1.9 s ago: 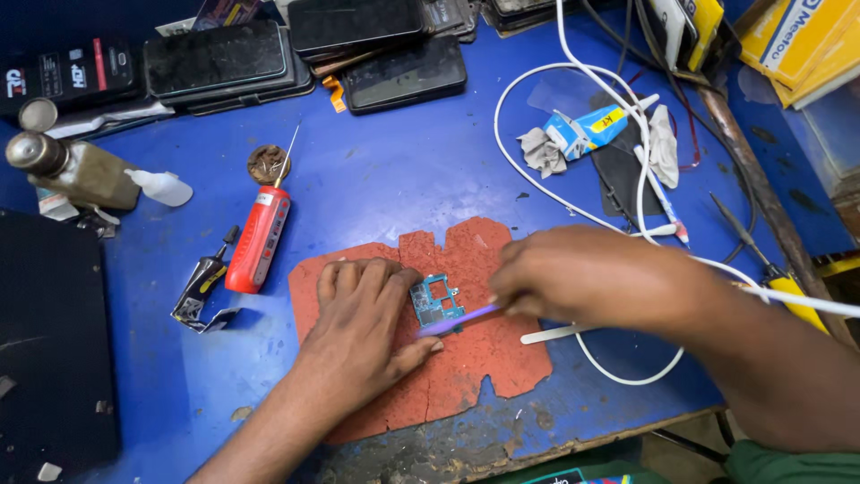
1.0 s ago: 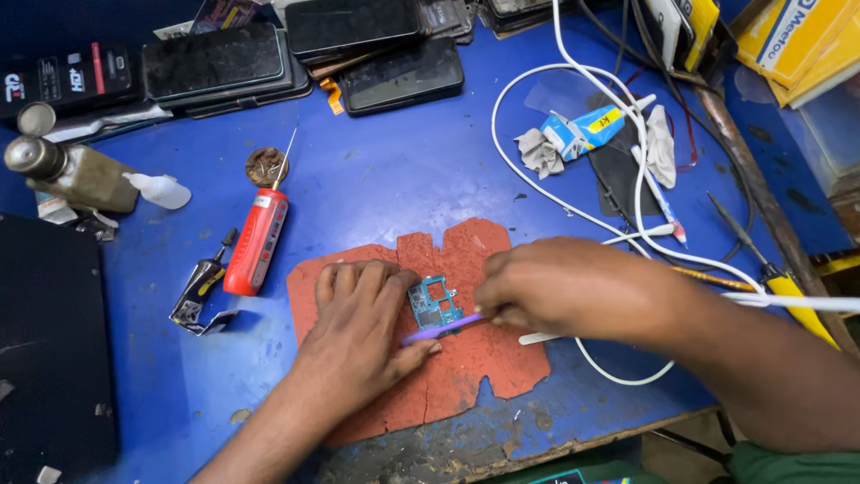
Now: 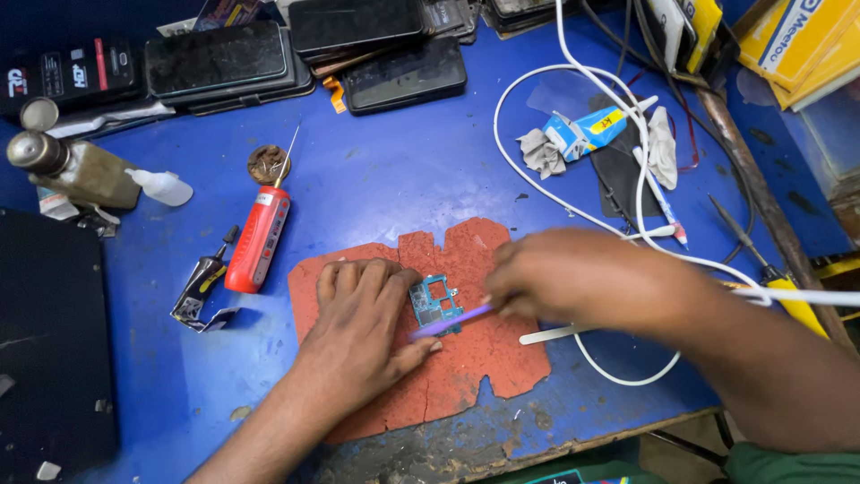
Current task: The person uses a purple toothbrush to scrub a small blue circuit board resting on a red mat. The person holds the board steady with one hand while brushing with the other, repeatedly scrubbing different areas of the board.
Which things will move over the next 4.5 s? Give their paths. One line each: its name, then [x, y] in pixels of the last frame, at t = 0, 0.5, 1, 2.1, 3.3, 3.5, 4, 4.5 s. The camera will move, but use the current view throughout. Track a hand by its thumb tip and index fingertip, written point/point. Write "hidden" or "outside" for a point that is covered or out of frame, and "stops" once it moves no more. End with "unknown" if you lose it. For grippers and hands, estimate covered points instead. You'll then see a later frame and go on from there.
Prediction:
purple toothbrush: [456, 320] [452, 320] [460, 300] [437, 287] [449, 277] [437, 284] [447, 280] [453, 276]
right hand: [518, 314]/[503, 307] [513, 318]/[496, 307] [507, 304]/[492, 291] [493, 286]/[470, 275] [501, 281]/[475, 270] [498, 283]/[473, 272] [499, 282]/[475, 271] [508, 276]/[482, 266]

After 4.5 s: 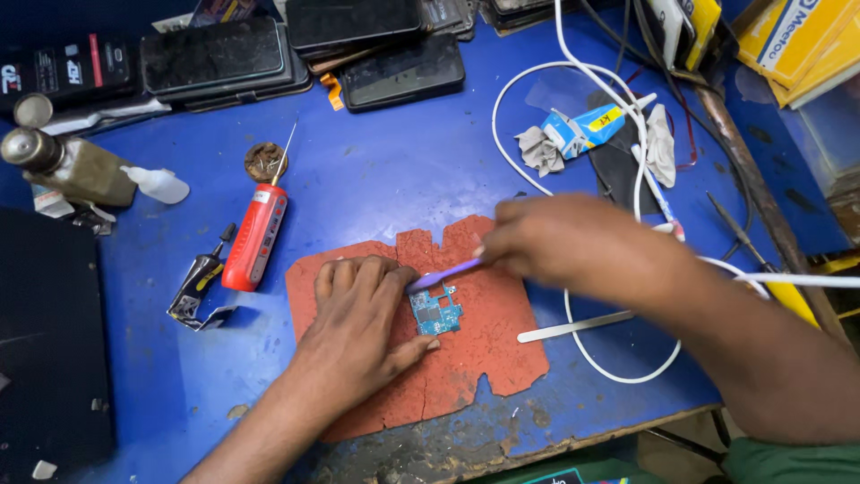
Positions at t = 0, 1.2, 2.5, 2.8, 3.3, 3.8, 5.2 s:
purple toothbrush: [449, 273] [436, 283] [446, 277] [457, 274] [432, 287] [450, 277] [441, 280]
right hand: [503, 273]/[478, 263] [491, 284]/[467, 271] [502, 280]/[476, 268] [501, 279]/[483, 264] [489, 285]/[460, 272] [496, 280]/[474, 269] [489, 284]/[466, 273]

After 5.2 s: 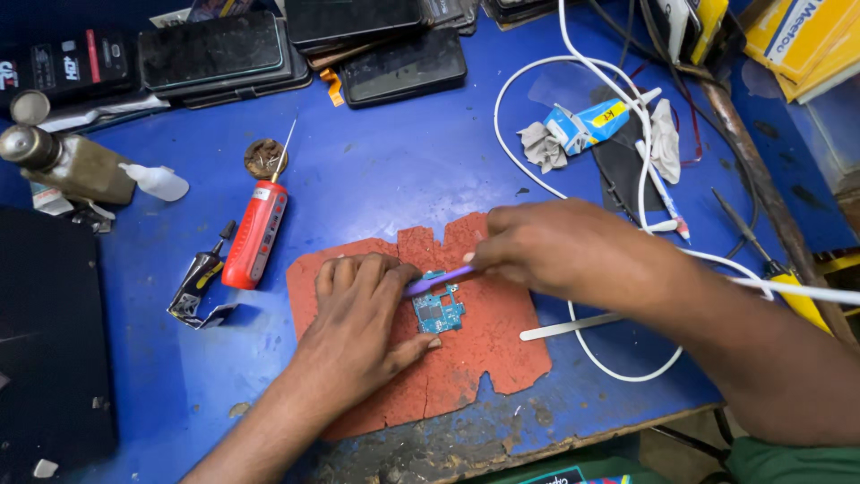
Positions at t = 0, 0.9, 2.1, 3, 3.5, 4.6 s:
purple toothbrush: [443, 278] [450, 278] [441, 286] [437, 298] [448, 287] [442, 283]

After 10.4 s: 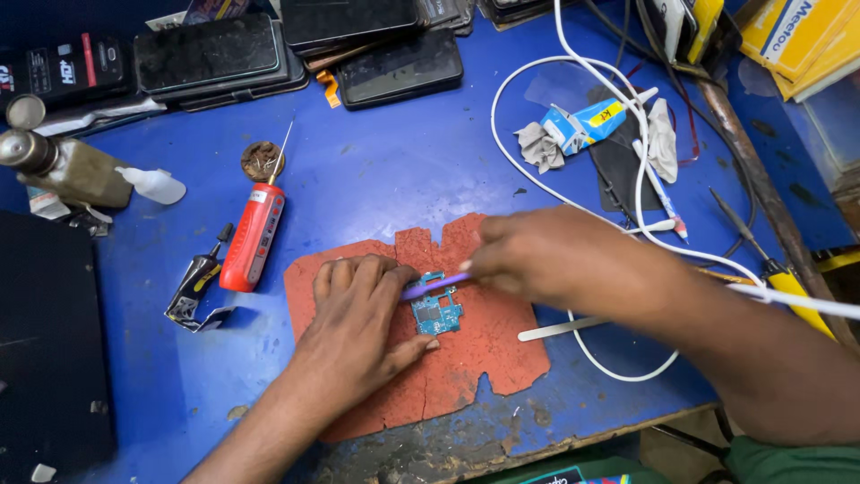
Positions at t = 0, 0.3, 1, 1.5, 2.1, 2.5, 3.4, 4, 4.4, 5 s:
right hand: [488, 289]/[469, 276] [485, 294]/[466, 283] [491, 287]/[471, 275] [505, 279]/[483, 270] [496, 286]/[472, 273] [500, 285]/[478, 273] [500, 282]/[478, 270] [502, 285]/[484, 273] [503, 284]/[481, 275] [495, 291]/[473, 277]

